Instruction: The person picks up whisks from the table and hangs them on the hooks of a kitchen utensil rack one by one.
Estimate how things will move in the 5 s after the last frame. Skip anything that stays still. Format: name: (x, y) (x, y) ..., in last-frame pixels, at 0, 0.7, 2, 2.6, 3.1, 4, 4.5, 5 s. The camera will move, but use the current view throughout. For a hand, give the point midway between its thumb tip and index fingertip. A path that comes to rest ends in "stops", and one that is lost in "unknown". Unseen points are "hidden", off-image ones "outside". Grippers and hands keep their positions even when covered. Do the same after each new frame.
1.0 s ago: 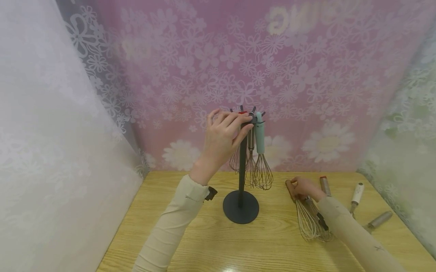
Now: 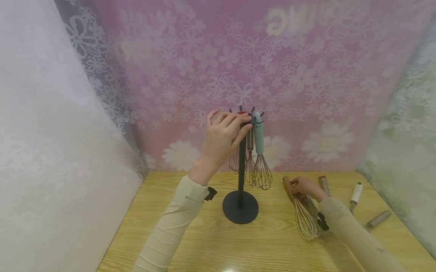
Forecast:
wooden-handled whisk: (296, 201) (294, 196) (293, 188) (292, 185) (292, 181) (293, 175) (292, 173) (290, 171)
right hand: (295, 186) (294, 178) (294, 169) (295, 167) (295, 164) (297, 159) (296, 156) (294, 154)

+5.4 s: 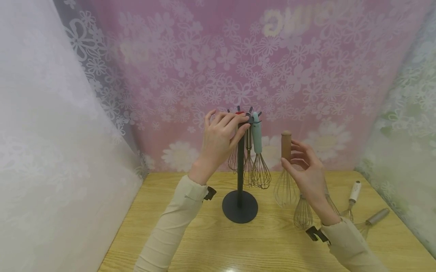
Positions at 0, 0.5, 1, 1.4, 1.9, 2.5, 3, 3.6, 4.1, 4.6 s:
wooden-handled whisk: (285, 166) (283, 163) (282, 161) (279, 158) (276, 155) (271, 153) (268, 153) (265, 153) (260, 153) (259, 153)
right hand: (290, 150) (289, 147) (287, 145) (283, 141) (280, 138) (274, 135) (270, 136) (267, 136) (263, 137) (263, 137)

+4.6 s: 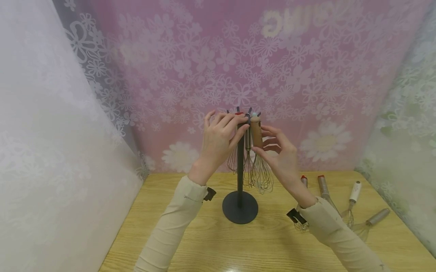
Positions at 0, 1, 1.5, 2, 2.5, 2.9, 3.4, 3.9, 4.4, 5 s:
right hand: (262, 138) (265, 136) (269, 135) (280, 136) (290, 138) (295, 139) (303, 142) (307, 148) (306, 156) (306, 165)

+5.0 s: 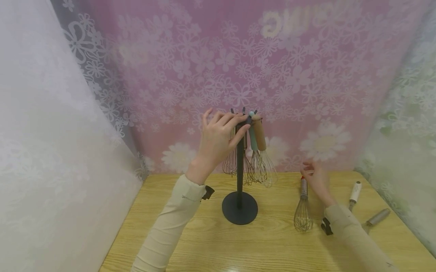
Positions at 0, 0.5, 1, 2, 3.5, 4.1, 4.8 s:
steel whisk with red cap: (304, 201) (304, 201) (303, 200) (303, 200) (305, 191) (304, 188) (302, 187)
right hand: (306, 165) (306, 175) (307, 181) (307, 188) (307, 176) (307, 172) (305, 171)

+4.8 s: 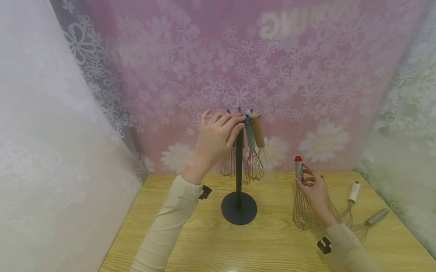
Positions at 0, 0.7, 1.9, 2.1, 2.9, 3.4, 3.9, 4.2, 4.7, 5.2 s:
steel whisk with red cap: (300, 187) (299, 182) (297, 175) (295, 174) (293, 171) (290, 170) (285, 168) (283, 168) (279, 166) (276, 164)
right hand: (304, 171) (303, 168) (301, 160) (300, 159) (299, 156) (296, 154) (291, 153) (288, 152) (284, 150) (280, 147)

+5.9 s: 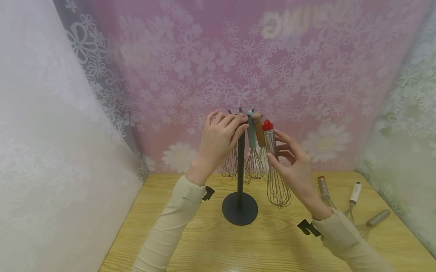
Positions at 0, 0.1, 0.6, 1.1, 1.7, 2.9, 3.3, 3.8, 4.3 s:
steel whisk with red cap: (272, 160) (272, 160) (271, 159) (270, 158) (269, 159) (256, 158) stops
right hand: (275, 143) (275, 142) (272, 141) (270, 140) (267, 142) (260, 144) stops

